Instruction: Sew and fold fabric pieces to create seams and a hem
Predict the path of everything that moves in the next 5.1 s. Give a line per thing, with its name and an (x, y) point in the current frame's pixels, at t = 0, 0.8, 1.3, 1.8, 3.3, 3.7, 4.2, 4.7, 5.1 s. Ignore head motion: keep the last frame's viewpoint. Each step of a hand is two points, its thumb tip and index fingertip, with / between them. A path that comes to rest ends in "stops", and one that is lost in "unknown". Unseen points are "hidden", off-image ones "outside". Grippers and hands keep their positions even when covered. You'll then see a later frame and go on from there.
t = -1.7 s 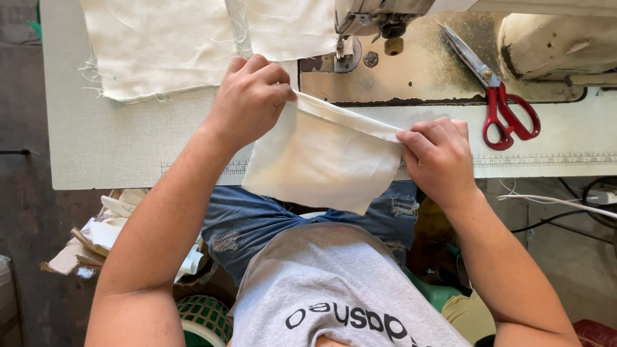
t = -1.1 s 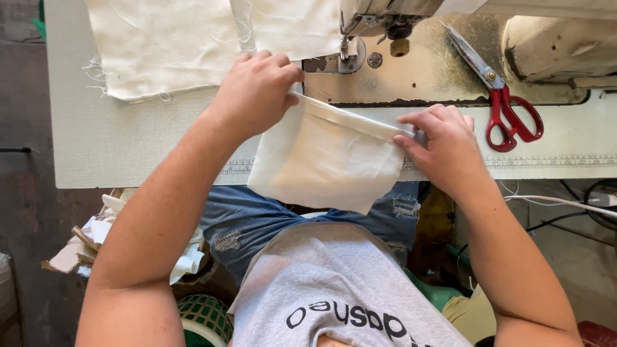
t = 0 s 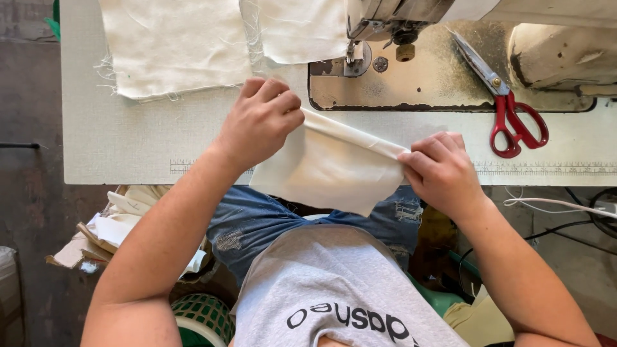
cream fabric square: (328, 162) (309, 152) (317, 138) (320, 129) (328, 118) (327, 119) (330, 107) (334, 59) (334, 23)
left hand: (299, 108)/(292, 120) (356, 142)/(351, 109) (357, 139)/(351, 101) (353, 134)/(350, 92) (362, 149)/(353, 105) (362, 162)/(358, 115) (357, 169)/(353, 123) (352, 125)/(350, 82) (350, 90)/(345, 54)
right hand: (404, 157)/(402, 158) (356, 186)/(357, 178) (352, 126)/(357, 96) (353, 119)/(358, 86) (357, 202)/(369, 178) (353, 187)/(355, 186) (361, 192)/(355, 180) (362, 155)/(357, 141) (361, 129)/(357, 111)

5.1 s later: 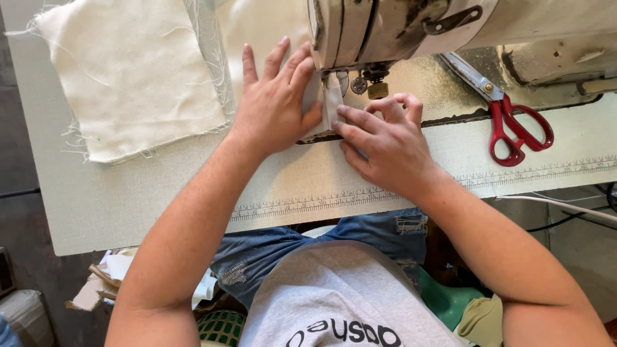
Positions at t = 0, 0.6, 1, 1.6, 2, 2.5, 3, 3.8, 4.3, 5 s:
cream fabric square: (275, 53) (268, 33) (268, 29) (274, 46) stops
cream fabric square: (133, 77) (133, 77) (133, 77) (121, 66) (108, 46) (263, 160) (312, 180) (310, 176) (315, 180) (306, 175)
left hand: (323, 101)/(313, 63) (328, 59)/(318, 14) (318, 37)/(302, 10) (196, 90)/(158, 88) (134, 45)/(139, 73) (312, 170)/(285, 124) (292, 124)/(312, 113) (264, 112)/(267, 121) (255, 109)/(267, 122) (263, 108)/(264, 104)
right hand: (340, 143)/(333, 125) (517, 72)/(508, 79) (562, 89)/(587, 69) (421, 154)/(435, 137) (418, 154)/(432, 135) (352, 170)/(369, 133) (369, 164)/(377, 150) (396, 137)/(387, 133) (395, 138)/(390, 142) (390, 151)/(392, 144)

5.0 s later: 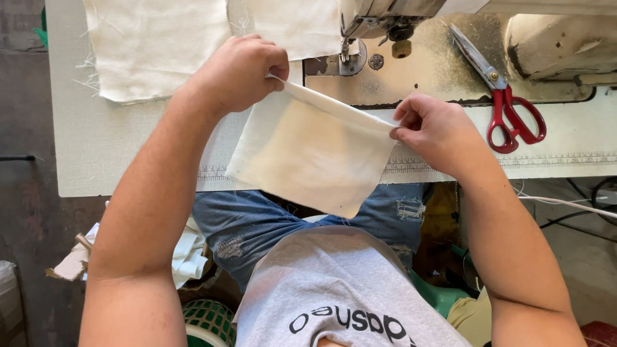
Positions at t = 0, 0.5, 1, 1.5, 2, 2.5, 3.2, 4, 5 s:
cream fabric square: (313, 149) (315, 148) (312, 152) (288, 154) (308, 149) (309, 145) (308, 135) (314, 110) (307, 114)
left hand: (278, 84)/(280, 80) (279, 86)/(285, 81) (267, 85)/(278, 94) (306, 126)/(279, 99) (351, 142)/(348, 98) (349, 143)/(345, 96) (349, 132)/(343, 83) (359, 148)/(349, 109) (363, 172)/(359, 120)
right hand: (395, 134)/(398, 128) (389, 129)/(389, 132) (393, 139)/(390, 140) (358, 198)/(357, 192) (357, 145)/(354, 125) (346, 136)/(346, 89) (573, 81)/(604, 67) (356, 175)/(358, 171) (380, 193)/(370, 180)

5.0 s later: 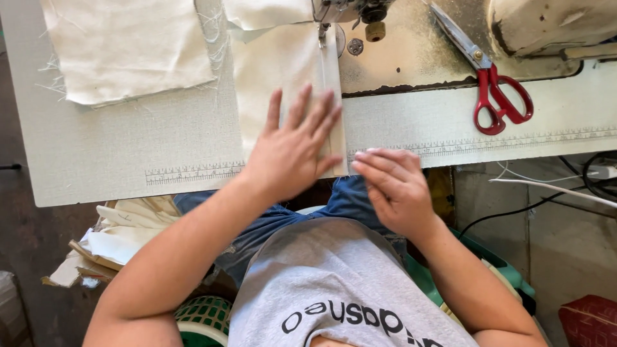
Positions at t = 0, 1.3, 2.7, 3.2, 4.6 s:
cream fabric square: (287, 99) (284, 61) hidden (270, 4) (270, 4)
cream fabric square: (130, 45) (130, 45) (130, 45) (109, 21) (300, 143)
left hand: (349, 158)/(343, 104) (335, 129)/(323, 79) unknown
right hand: (367, 178)/(355, 165) (350, 145)/(335, 131) (547, 53)/(567, 33) (400, 124)/(410, 104) (355, 117)/(363, 111)

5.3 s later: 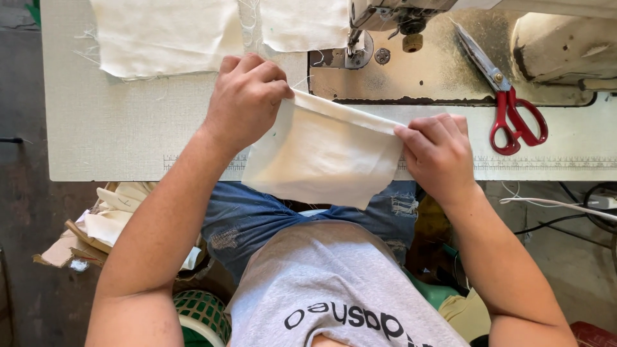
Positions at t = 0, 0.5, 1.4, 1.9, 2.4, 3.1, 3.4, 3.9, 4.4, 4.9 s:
cream fabric square: (325, 152) (325, 153) (290, 148) (307, 158) (306, 149) (309, 136) (309, 131) (310, 115) stops
left hand: (283, 85)/(290, 96) (289, 99)/(291, 85) (308, 124)/(281, 101) (351, 151)/(344, 114) (350, 148)/(345, 102) (351, 131)/(350, 80) (351, 129)/(350, 76) (352, 152)/(346, 113) (355, 158)/(344, 115) (352, 119)/(358, 87)
right hand: (407, 128)/(399, 130) (391, 138)/(397, 123) (375, 185)/(365, 175) (366, 146)/(365, 128) (355, 130)/(351, 97) (356, 117)/(351, 81) (352, 109)/(348, 70) (347, 197)/(359, 178) (350, 185)/(353, 182) (355, 197)/(346, 185)

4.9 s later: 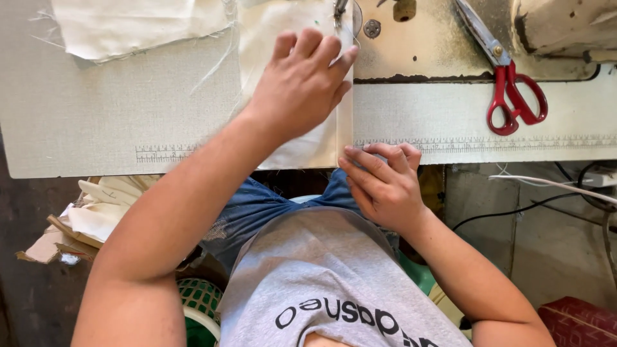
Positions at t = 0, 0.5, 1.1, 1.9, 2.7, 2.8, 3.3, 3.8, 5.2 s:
cream fabric square: (296, 85) (298, 79) (289, 59) (283, 18) outside outside outside stops
cream fabric square: (143, 23) (143, 23) (143, 23) (143, 23) (143, 23) (143, 23) outside (71, 13) (307, 123)
left hand: (345, 88)/(351, 51) (334, 144)/(332, 108) (330, 133)/(326, 96) (324, 62)/(320, 18) (320, 9)/outside outside outside/(147, 16) (191, 25)/(191, 52) (263, 52)/(272, 55)
right hand: (349, 172)/(340, 160) (352, 173)/(342, 161) (344, 152)/(338, 140) (342, 77)/(328, 66) (572, 80)/(584, 88) (559, 80)/(572, 91) (463, 110)/(483, 89) (415, 118)/(391, 97) (384, 92)/(385, 87)

